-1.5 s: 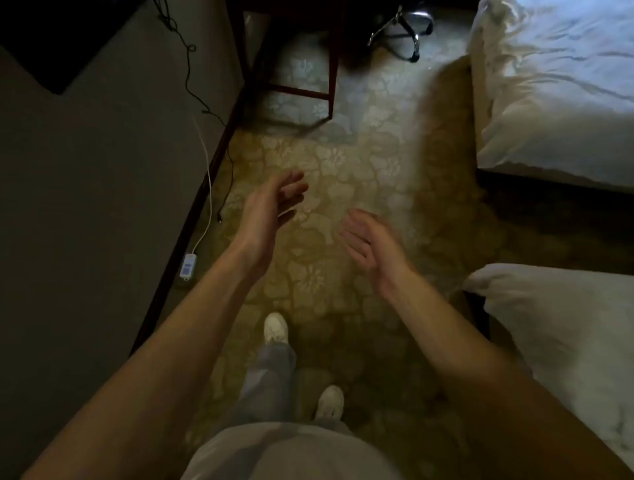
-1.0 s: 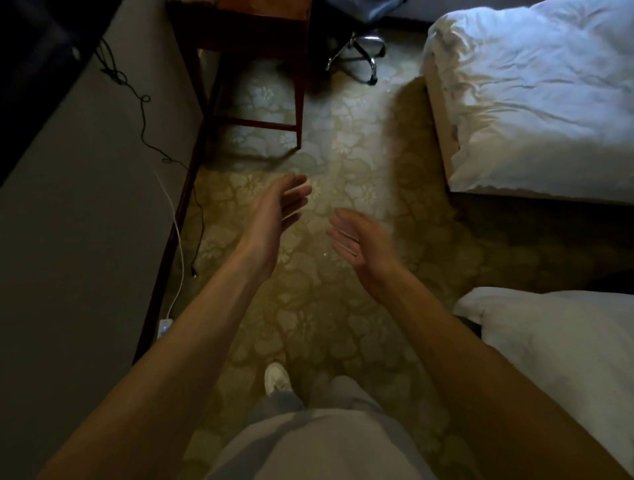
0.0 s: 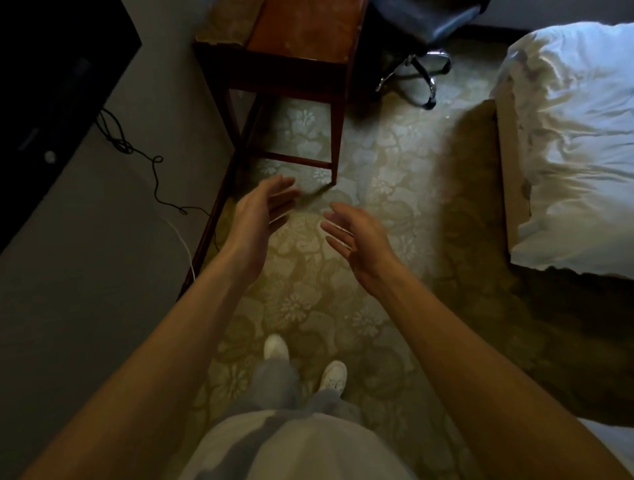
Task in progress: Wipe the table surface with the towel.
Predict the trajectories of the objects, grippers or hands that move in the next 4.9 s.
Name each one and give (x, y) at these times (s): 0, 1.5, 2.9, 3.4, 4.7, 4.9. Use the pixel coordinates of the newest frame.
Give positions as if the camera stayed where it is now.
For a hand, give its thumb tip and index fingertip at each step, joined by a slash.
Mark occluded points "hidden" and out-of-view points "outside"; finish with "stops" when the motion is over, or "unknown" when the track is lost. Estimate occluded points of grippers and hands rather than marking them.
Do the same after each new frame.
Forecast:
brown towel: (229, 22) (229, 22) (229, 22) (236, 30) (250, 63) (252, 66)
left hand: (277, 177)/(297, 180) outside outside outside (228, 18)/(217, 15) (231, 21)/(219, 15)
right hand: (331, 207)/(329, 208) outside outside outside (240, 12)/(238, 2) (242, 17)/(241, 4)

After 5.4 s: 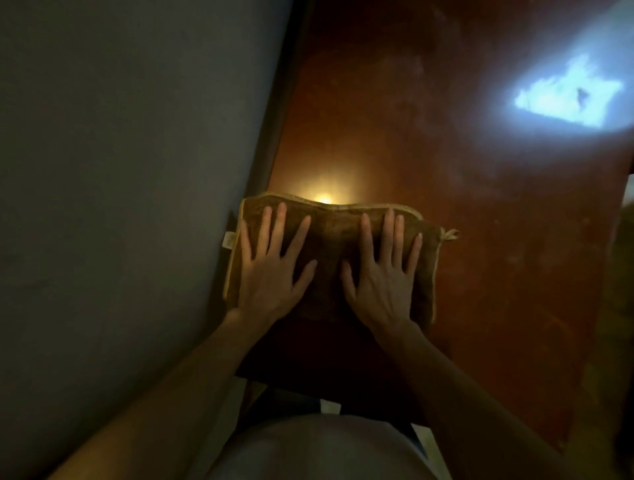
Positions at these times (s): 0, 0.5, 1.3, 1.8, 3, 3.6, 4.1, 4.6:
brown towel: (331, 262) (338, 232) (368, 124) (374, 101) (366, 149) (350, 226) (331, 285) (336, 337)
left hand: (311, 260)/(300, 219) (327, 223)/(318, 178) (365, 95)/(360, 45) (373, 65)/(366, 15) (369, 132)/(366, 89) (352, 229)/(349, 187) (338, 304)/(337, 261) (352, 385)/(344, 339)
right hand: (345, 261)/(367, 219) (347, 243)/(364, 199) (383, 114)/(401, 70) (392, 64)/(406, 29) (376, 136)/(388, 96) (361, 231)/(374, 192) (348, 316)/(358, 276) (361, 393)/(369, 353)

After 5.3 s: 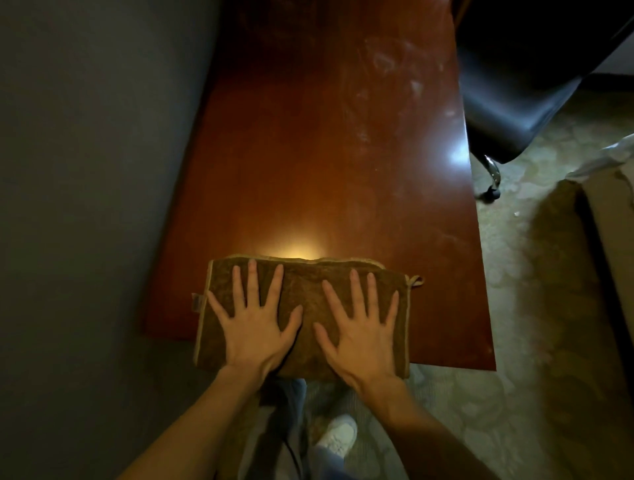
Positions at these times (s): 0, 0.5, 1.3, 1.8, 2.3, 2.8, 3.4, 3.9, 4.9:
brown towel: (305, 318) (312, 251) (318, 161) (320, 123) (322, 94) (322, 90) (315, 191) (313, 296) (356, 277)
left hand: (298, 305)/(275, 265) (308, 239)/(285, 205) (314, 148)/(294, 120) (317, 109)/(297, 84) (320, 79)/(301, 56) (322, 78)/(305, 54) (315, 181)/(297, 150) (313, 283)/(290, 245) (356, 264)/(332, 225)
right hand: (318, 324)/(330, 282) (327, 257)/(336, 218) (330, 162)/(339, 131) (331, 120)/(340, 94) (334, 89)/(342, 67) (334, 85)/(344, 64) (327, 195)/(340, 165) (331, 299)/(343, 262) (375, 280)/(387, 240)

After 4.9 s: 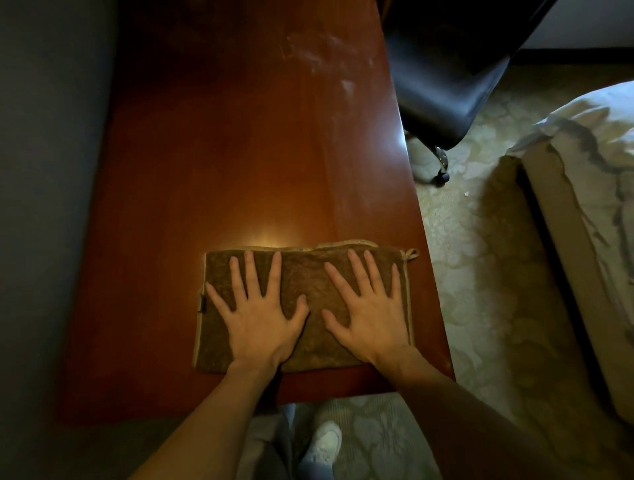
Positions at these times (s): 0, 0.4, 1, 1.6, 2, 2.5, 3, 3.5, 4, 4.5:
brown towel: (304, 309) (301, 226) (298, 148) (295, 101) (296, 94) (289, 123) (293, 222) (319, 344) (365, 368) (363, 289)
left hand: (302, 295)/(272, 254) (299, 214)/(270, 179) (297, 133)/(273, 102) (297, 87)/(275, 58) (297, 81)/(280, 47) (295, 118)/(288, 91) (302, 219)/(291, 186) (334, 345)/(318, 300) (389, 371)/(369, 320) (387, 287)/(374, 246)
right hand: (326, 309)/(333, 263) (321, 228)/(328, 187) (316, 149)/(324, 116) (315, 101)/(319, 73) (314, 93)/(319, 67) (308, 123)/(315, 96) (317, 224)/(323, 188) (350, 347)/(352, 307) (399, 372)/(403, 326) (398, 290)/(403, 248)

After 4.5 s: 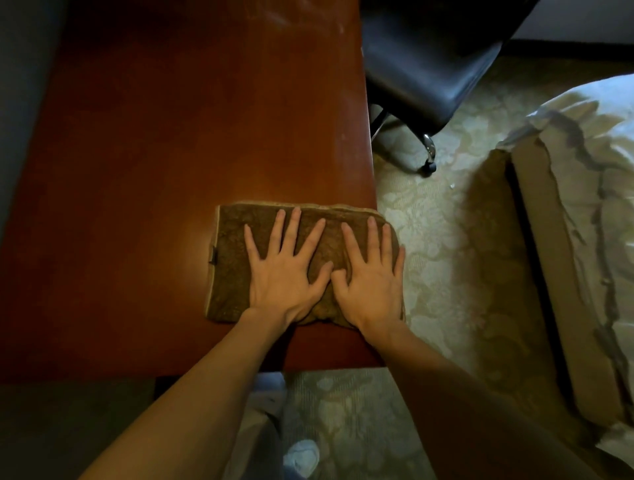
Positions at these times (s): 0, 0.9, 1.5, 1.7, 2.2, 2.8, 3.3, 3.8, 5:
brown towel: (304, 263) (308, 100) (305, 57) (305, 48) (302, 14) (309, 22) (322, 101) (339, 144) (243, 44)
left hand: (329, 263)/(319, 220) (328, 90)/(317, 59) (327, 45)/(318, 18) (328, 36)/(318, 8) outside (328, 12)/outside (338, 90)/(309, 70) (359, 142)/(321, 126) (245, 52)/(205, 45)
right hand: (340, 266)/(350, 224) (339, 92)/(345, 66) (337, 48)/(344, 26) (337, 40)/(344, 17) (331, 2)/outside (335, 12)/outside (343, 87)/(329, 60) (351, 130)/(333, 101) (246, 41)/(221, 12)

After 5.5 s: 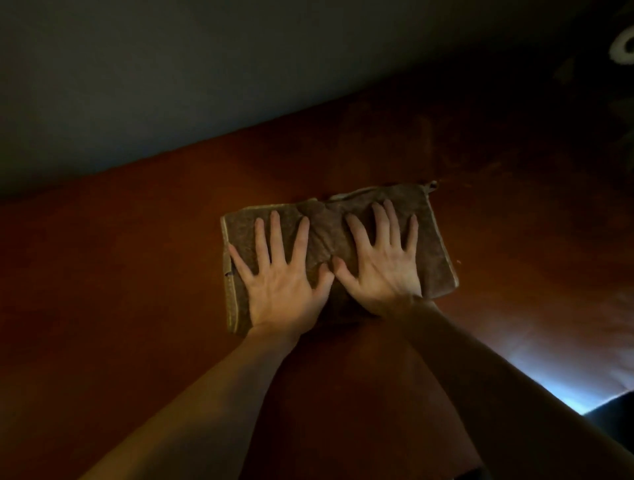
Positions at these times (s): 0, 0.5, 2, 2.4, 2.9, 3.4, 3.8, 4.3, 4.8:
brown towel: (335, 257) (323, 203) (332, 164) (362, 245) (418, 366) (444, 428) (442, 393) (431, 308) (430, 240)
left hand: (325, 265)/(301, 220) (315, 209)/(291, 174) (324, 161)/(305, 124) (360, 244)/(343, 197) (417, 366)/(403, 305) (452, 440)/(438, 366) (446, 400)/(415, 337) (442, 310)/(397, 263) (440, 238)/(392, 202)
right hand: (336, 257)/(354, 217) (322, 196)/(329, 153) (341, 162)/(348, 124) (377, 248)/(387, 204) (441, 380)/(456, 326) (471, 445)/(484, 384) (456, 385)/(472, 330) (447, 290)/(447, 244) (439, 223)/(434, 181)

